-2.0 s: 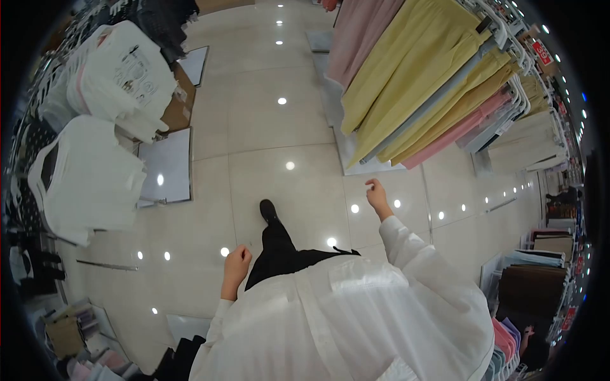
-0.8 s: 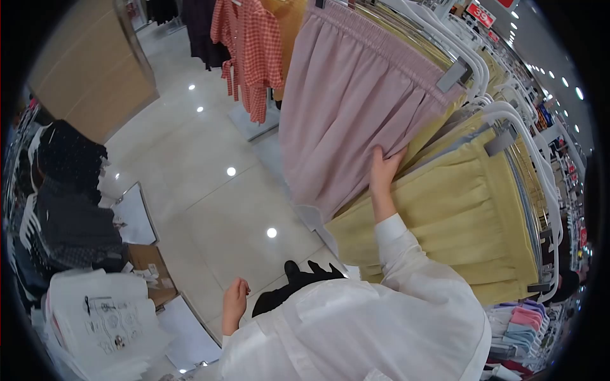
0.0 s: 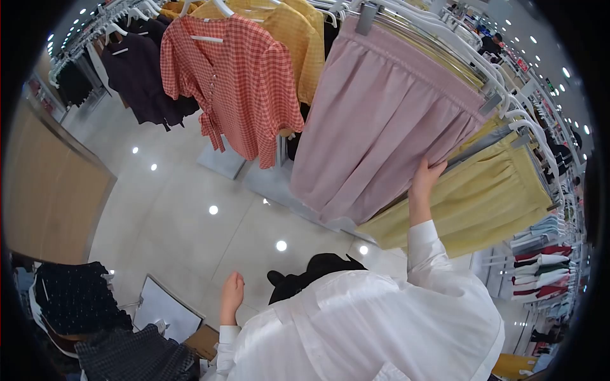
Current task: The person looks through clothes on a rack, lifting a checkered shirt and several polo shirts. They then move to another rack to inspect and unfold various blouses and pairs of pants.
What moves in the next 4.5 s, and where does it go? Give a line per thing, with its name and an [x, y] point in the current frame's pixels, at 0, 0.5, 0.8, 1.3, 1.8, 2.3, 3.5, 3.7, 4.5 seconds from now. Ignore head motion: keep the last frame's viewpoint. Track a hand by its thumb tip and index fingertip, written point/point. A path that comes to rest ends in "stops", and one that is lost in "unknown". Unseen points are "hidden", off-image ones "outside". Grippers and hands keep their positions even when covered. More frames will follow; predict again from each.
pink elastic-waist pants: [381, 124] [330, 32] stops
red checkered blouse: [234, 86] [234, 86] [234, 86] [234, 86] [237, 79] [228, 74] stops
yellow checkered blouse: [291, 43] [291, 43] [291, 43] [261, 23] [240, 20] [231, 12] [257, 22] [257, 21] [274, 30]
left hand: [240, 276]/[241, 280] [248, 234]/[250, 237] [229, 175]/[230, 180] [223, 136]/[216, 111] [212, 123]/[214, 108] [195, 132]/[200, 122] [208, 148]/[214, 141] [212, 150]/[218, 143] [229, 157]/[237, 150]
right hand: [424, 154]/[438, 149] [338, 136]/[345, 112] [291, 70]/[298, 51] [277, 4]/outside [248, 8]/[255, 4] outside [262, 9]/[266, 5] [277, 23]/[281, 6] [414, 139]/[436, 142]

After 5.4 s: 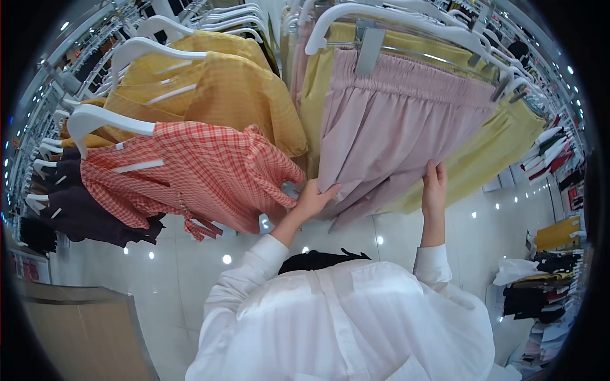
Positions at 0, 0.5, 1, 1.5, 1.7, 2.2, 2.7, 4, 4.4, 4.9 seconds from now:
pink elastic-waist pants: [391, 133] [370, 175] [354, 226] [370, 236] [387, 236] [405, 252] [395, 240] [432, 296] [420, 279] [405, 238]
left hand: [341, 190]/[337, 185] [316, 233]/[314, 221] [277, 257]/[279, 255] [269, 275]/[272, 270] [278, 283]/[280, 276] [287, 313]/[285, 306] [268, 308]/[265, 298] [392, 301]/[396, 281] [362, 324]/[380, 307] [362, 317]/[368, 306]
right hand: [431, 161]/[427, 154] [401, 192]/[404, 184] [412, 248]/[409, 237] [403, 266]/[412, 240] [414, 280]/[407, 259] [449, 256]/[434, 239] [417, 294]/[410, 273] [414, 352]/[407, 335] [447, 323]/[433, 310] [434, 305]/[422, 291]

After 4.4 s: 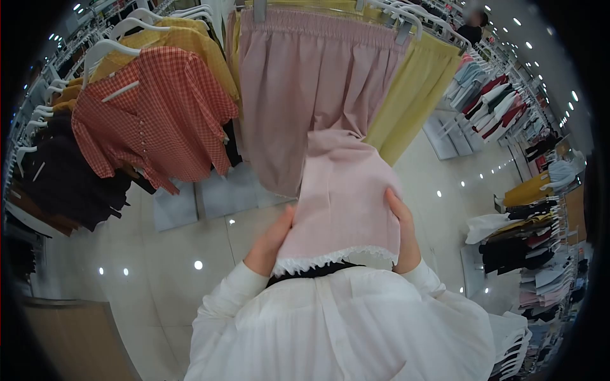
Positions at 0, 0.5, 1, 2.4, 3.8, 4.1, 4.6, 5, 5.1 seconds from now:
pink elastic-waist pants: [324, 129] [314, 118] [307, 90] [308, 53] [289, 41] [281, 23] stops
red checkered blouse: [154, 116] [154, 116] [154, 116] [154, 116] [148, 114] [144, 120] [144, 125] [136, 118] [139, 118]
yellow checkered blouse: [167, 46] [167, 46] [167, 46] [167, 46] [166, 51] [164, 68] [155, 69] [146, 69] [147, 69]
yellow checkered blouse: [191, 27] [191, 27] [191, 27] [191, 27] [191, 27] [191, 27] [181, 50] [173, 43] [180, 41]
left hand: [294, 208]/[313, 200] [301, 220]/[307, 214] [271, 175]/[262, 154] [263, 62]/[257, 55] [208, 59]/[177, 65] [192, 92]/[180, 92] [178, 111]/[173, 106] [170, 109]/[170, 100] [172, 111]/[172, 100]
right hand: [385, 192]/[367, 187] [368, 186]/[354, 180] [391, 118]/[400, 100] outside outside [298, 29]/[283, 14] [180, 18]/[181, 5] [176, 10]/[180, 7] [188, 9]/[192, 7]

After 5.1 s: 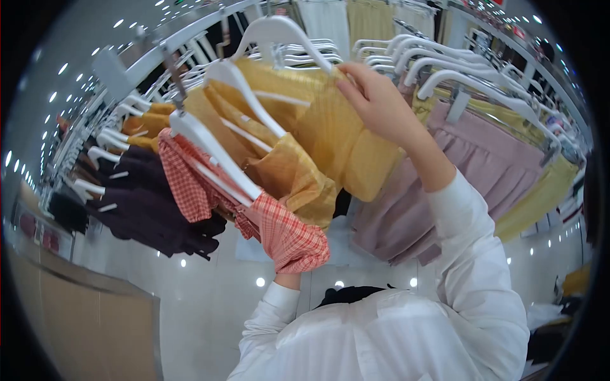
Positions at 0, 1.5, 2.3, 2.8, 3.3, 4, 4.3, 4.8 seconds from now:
red checkered blouse: [253, 210] [358, 273] [268, 129] [356, 153] stops
yellow checkered blouse: [272, 162] [383, 132] stops
yellow checkered blouse: [319, 124] [490, 352] [300, 296] [293, 237] [248, 248] [306, 213] [319, 208] [319, 208]
left hand: [298, 210]/[299, 195] [398, 321]/[392, 317] [206, 112]/[202, 95] [176, 167]/[185, 148] [166, 198]/[170, 180] [231, 234]/[221, 223] [328, 292]/[325, 287] [447, 309]/[443, 307]
right hand: [341, 83]/[341, 76] [518, 311]/[519, 297] [464, 215]/[467, 196] [396, 159]/[404, 145] [360, 203]/[355, 166] [401, 244]/[401, 230] [432, 294]/[430, 289] [461, 320]/[461, 320]

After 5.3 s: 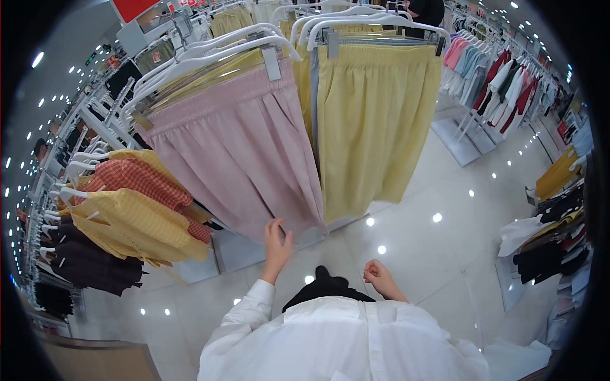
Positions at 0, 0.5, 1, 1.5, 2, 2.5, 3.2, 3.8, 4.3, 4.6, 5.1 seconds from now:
pink elastic-waist pants: [243, 157] [243, 157] [238, 148] [227, 147] [229, 151] [223, 158] [234, 165] [210, 156] [213, 158] [210, 161] [241, 164]
left hand: [291, 233]/[284, 221] [212, 191]/[186, 187] [177, 164]/[168, 156] [149, 138]/[147, 129] [145, 142]/[145, 131] [132, 139]/[131, 128] [136, 142]/[146, 132] [133, 130]/[141, 117] [146, 119]/[154, 105] [144, 106]/[150, 93] [162, 104]/[164, 95]
right hand: [364, 273]/[365, 271] [362, 204]/[363, 204] [283, 133]/[297, 108] [282, 81]/[279, 76] [286, 83]/[282, 77] [268, 66]/[261, 62] [282, 43]/[274, 23] [231, 46]/[221, 39] [224, 36]/[224, 28] [230, 50]/[230, 37] [223, 43]/[235, 39]

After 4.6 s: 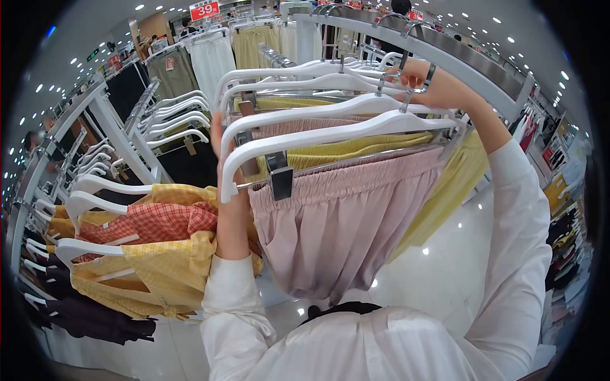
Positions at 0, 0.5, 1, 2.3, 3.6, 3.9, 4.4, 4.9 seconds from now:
pink elastic-waist pants: [338, 224] [339, 221] [331, 220] [409, 225] [387, 137] [361, 144] [361, 144] hidden
yellow elastic-waist pants: hidden [314, 99] [346, 80] [471, 255] [382, 243] [370, 244] [367, 231] [309, 220]
left hand: [247, 124]/[249, 105] [238, 125]/[235, 113] [221, 152]/[221, 137] [319, 169]/[296, 124] [357, 112]/[359, 89] [234, 150]/[245, 128] [294, 231]/[292, 220] [300, 303]/[285, 300]
right hand: [404, 101]/[399, 82] [381, 82]/[387, 82] [421, 74]/[426, 79] [552, 250]/[553, 246] [462, 128]/[459, 123] [442, 140]/[441, 132] [450, 171]/[438, 153] [382, 269]/[380, 261]

